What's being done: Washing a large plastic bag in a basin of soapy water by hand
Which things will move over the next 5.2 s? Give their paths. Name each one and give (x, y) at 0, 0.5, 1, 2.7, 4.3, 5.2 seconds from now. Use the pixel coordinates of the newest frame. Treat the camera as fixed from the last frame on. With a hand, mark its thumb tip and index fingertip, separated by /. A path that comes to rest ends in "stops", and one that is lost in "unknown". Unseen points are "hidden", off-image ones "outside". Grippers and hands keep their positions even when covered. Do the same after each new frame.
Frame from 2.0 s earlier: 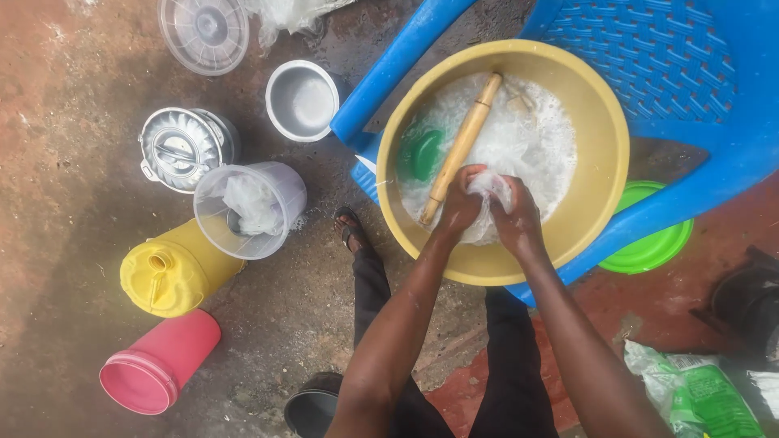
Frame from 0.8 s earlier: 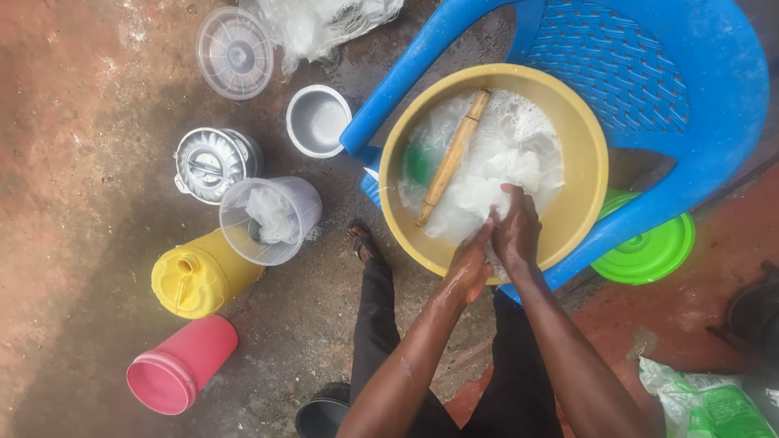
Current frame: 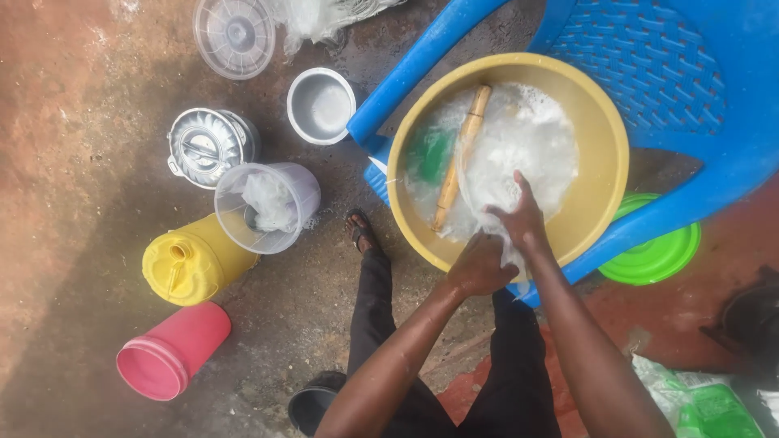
large translucent white plastic bag: (509, 176) (496, 180) (489, 166) (504, 188) (522, 168) (501, 165)
left hand: (514, 254)/(496, 251) (494, 179)/(500, 185) (432, 135)/(449, 124) (492, 157)/(488, 149) (515, 178)/(513, 185) (470, 171)/(489, 173)
right hand: (481, 202)/(513, 169) (454, 221)/(463, 221) (507, 228)/(517, 223) (511, 180)/(519, 182) (532, 159)/(541, 169) (486, 176)/(493, 159)

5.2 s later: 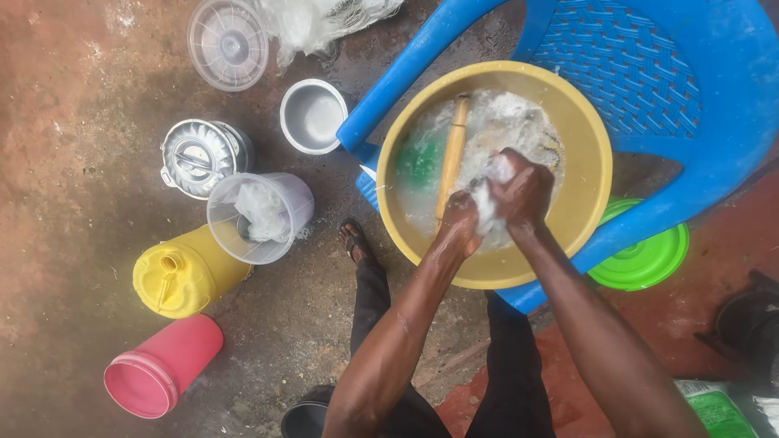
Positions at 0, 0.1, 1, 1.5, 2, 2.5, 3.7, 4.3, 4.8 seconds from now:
large translucent white plastic bag: (495, 176) (499, 178) (477, 178) (499, 146) (499, 180) (520, 192) (502, 138) (547, 193) (500, 185)
left hand: (466, 183)/(484, 185) (486, 182)/(492, 185) (479, 163)/(461, 159) (423, 153)/(451, 147) (478, 189)/(480, 194) (507, 223)/(510, 244) (468, 193)/(459, 181) (522, 204)/(515, 180) (511, 190)/(517, 150)
right hand: (481, 186)/(488, 170) (511, 161)/(520, 150) (428, 245)/(434, 223) (546, 146)/(560, 120) (443, 251)/(445, 233) (498, 201)/(505, 192) (510, 161)/(523, 152) (545, 217)/(555, 165) (505, 188)/(502, 185)

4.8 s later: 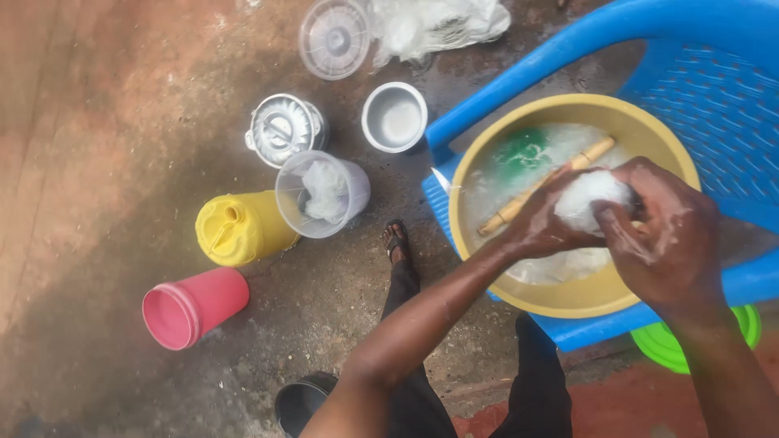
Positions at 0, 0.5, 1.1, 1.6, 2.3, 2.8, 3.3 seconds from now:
large translucent white plastic bag: (592, 201) (627, 172) (570, 183) (556, 205) (556, 221) (587, 262) (585, 243)
left hand: (596, 213)/(609, 177) (546, 168)/(529, 147) (572, 167)/(554, 169) (513, 163)/(518, 190) (544, 250)/(579, 235) (592, 276)/(587, 271) (584, 263)/(580, 251)

